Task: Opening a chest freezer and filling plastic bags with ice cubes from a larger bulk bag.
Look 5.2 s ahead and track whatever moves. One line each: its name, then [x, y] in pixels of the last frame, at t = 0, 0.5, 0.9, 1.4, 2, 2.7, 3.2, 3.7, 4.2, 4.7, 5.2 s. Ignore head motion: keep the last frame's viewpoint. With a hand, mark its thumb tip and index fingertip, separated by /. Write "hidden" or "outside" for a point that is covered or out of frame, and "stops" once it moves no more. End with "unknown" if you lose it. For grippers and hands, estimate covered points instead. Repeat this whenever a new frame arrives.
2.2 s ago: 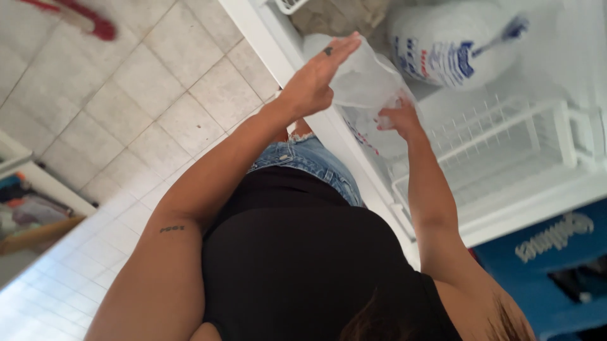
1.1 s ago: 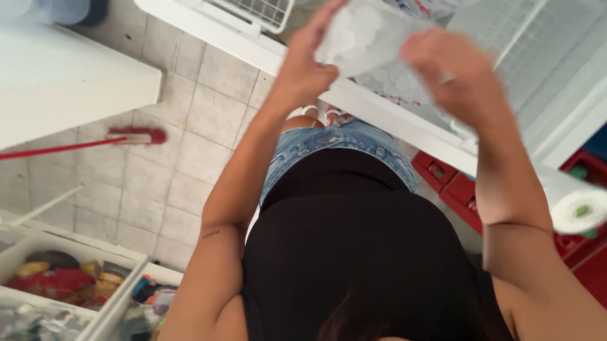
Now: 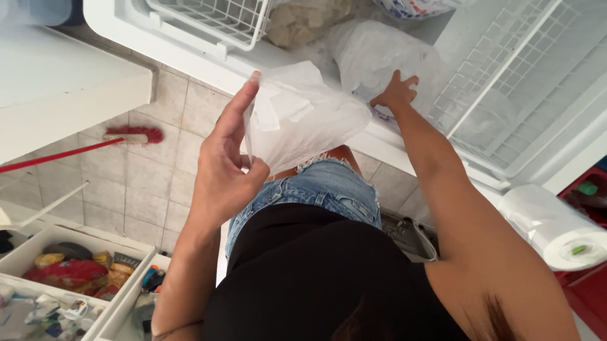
small translucent plastic bag: [299, 116] [289, 104] [279, 103] [301, 113] [311, 127] [288, 154] [275, 129] [267, 119] [276, 122] [302, 114] [299, 115]
handful of ice cubes: hidden hidden hidden [407, 92] [331, 127] hidden hidden hidden hidden hidden hidden
left hand: [253, 163]/[254, 82] [245, 158]/[240, 74] [241, 157]/[232, 76] [265, 150]/[261, 72] [297, 151]/[306, 92] [246, 193]/[257, 112] [234, 183]/[221, 103] [234, 176]/[220, 93] [246, 176]/[229, 89] [272, 165]/[256, 73] [271, 168]/[255, 72]
right hand: [368, 106]/[399, 75] [364, 95]/[397, 75] [379, 100]/[392, 87] [391, 89]/[396, 73] [319, 110]/[314, 88] [389, 93]/[385, 82] [345, 99]/[345, 62] [352, 102]/[345, 65] [361, 105]/[355, 82] [360, 101]/[351, 96] [392, 91]/[393, 65]

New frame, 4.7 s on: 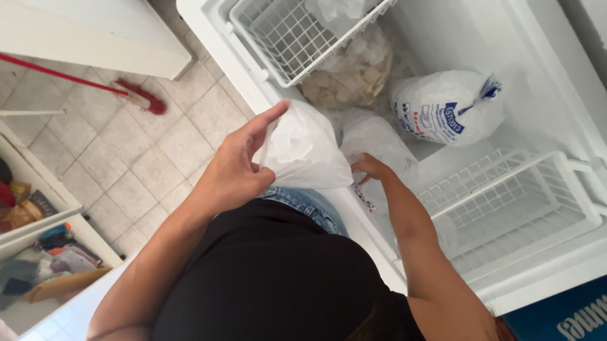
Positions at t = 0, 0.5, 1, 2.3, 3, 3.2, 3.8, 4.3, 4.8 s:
small translucent plastic bag: [303, 147] [300, 146] [282, 153] [93, 218] outside outside outside outside [38, 262]
handful of ice cubes: hidden [390, 164] [296, 155] hidden hidden hidden hidden hidden hidden
left hand: [262, 172]/[287, 103] [259, 173]/[288, 102] [256, 170]/[286, 108] [55, 194]/[78, 172] outside outside outside outside outside
right hand: [348, 170]/[343, 163] [375, 175]/[385, 156] [276, 167]/[285, 130] [104, 163]/[95, 158] outside [9, 281]/outside outside outside [11, 208]/[30, 212]

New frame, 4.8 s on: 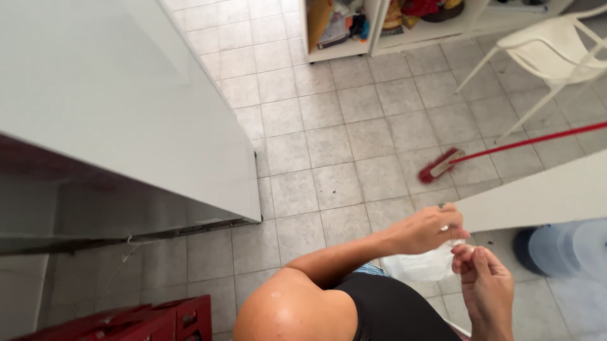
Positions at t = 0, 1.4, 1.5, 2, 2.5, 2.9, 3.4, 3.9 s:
small translucent plastic bag: [424, 262] [462, 324] [470, 334] outside outside outside outside outside
left hand: [466, 235]/[448, 237] [482, 330]/outside outside outside outside outside outside outside
right hand: [468, 248]/[457, 257] [473, 331]/[469, 340] outside outside outside outside outside outside

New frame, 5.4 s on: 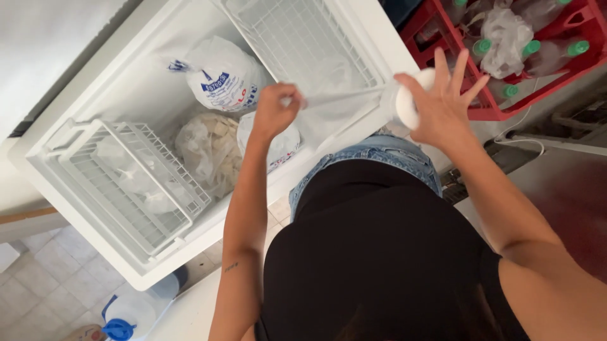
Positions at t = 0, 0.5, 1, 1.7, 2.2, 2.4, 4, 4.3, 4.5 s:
clear plastic bag with rolled rim: [332, 74] [332, 74] [332, 74] hidden hidden hidden [275, 58] [252, 128] [245, 154]
thin clear plastic bag: [343, 104] [328, 101] [193, 156] [310, 113] [330, 96] [324, 80] [315, 105] [292, 129] [293, 153]
white roll of plastic bags: [410, 99] [406, 103] [415, 85] [425, 78] stops
left hand: [297, 100]/[301, 107] [277, 100]/[284, 97] [164, 170]/[177, 178] [264, 140]/[269, 141] [338, 133]/[354, 93] [346, 142]/[367, 99] [261, 123]/[262, 72] [234, 170]/[218, 139] [216, 201]/[205, 179]
right hand: [396, 132]/[397, 78] [391, 131]/[417, 70] [404, 111]/[432, 52] [370, 98]/[345, 101] [329, 86]/[300, 102] [327, 47]/[296, 61] [280, 107]/[262, 92] [259, 131]/[247, 127] [257, 151]/[245, 138]

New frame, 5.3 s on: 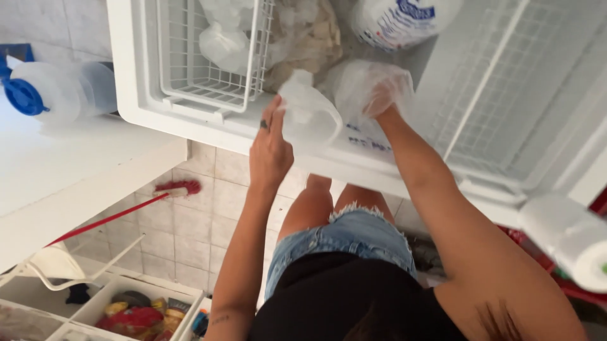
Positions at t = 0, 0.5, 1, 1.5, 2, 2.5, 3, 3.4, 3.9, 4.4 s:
clear plastic bag with rolled rim: [308, 112] [301, 100] [292, 102] [293, 103] [293, 106] [289, 103] [284, 98] [287, 96] [289, 96] [295, 101]
thin clear plastic bag: [384, 92] [384, 81] [387, 81] [378, 73] [404, 78] [388, 76] [380, 69] [389, 72] [387, 69] [401, 77]
left hand: [278, 142]/[285, 111] [277, 140]/[283, 112] [268, 142]/[272, 113] [270, 142]/[276, 114] [276, 144]/[276, 117] [272, 144]/[274, 119] [269, 138]/[272, 111] [268, 138]/[272, 111] [271, 138]/[275, 109] [277, 131]/[277, 100]
right hand: [367, 87]/[368, 69] [367, 82]/[377, 72] [376, 81]/[383, 83] [369, 72]/[369, 79] [378, 87]/[382, 81] [375, 80]/[378, 70] [363, 79]/[370, 74] [371, 70]/[370, 61] [366, 79]/[363, 59] [377, 88]/[374, 71]

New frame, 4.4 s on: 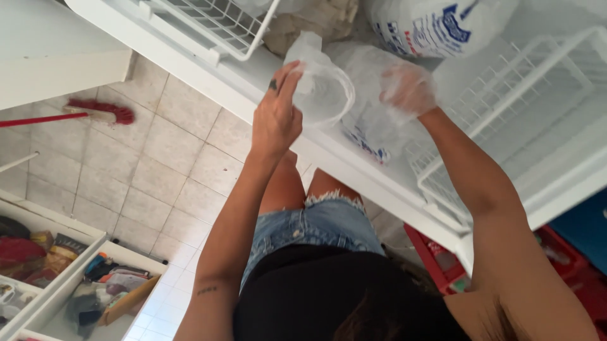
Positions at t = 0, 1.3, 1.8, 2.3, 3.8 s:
clear plastic bag with rolled rim: [321, 83] [371, 90] [313, 71] [319, 76] [323, 86]
thin clear plastic bag: [408, 90] [433, 149] [373, 106] [366, 105] [379, 130]
left hand: [286, 109]/[302, 75] [334, 119]/[374, 70] [287, 114]/[307, 58] [286, 125]/[304, 71] [293, 129]/[310, 78]
right hand: [381, 91]/[385, 74] [423, 108]/[419, 108] [351, 111]/[361, 88] [339, 112]/[354, 103] [377, 106]/[360, 106]

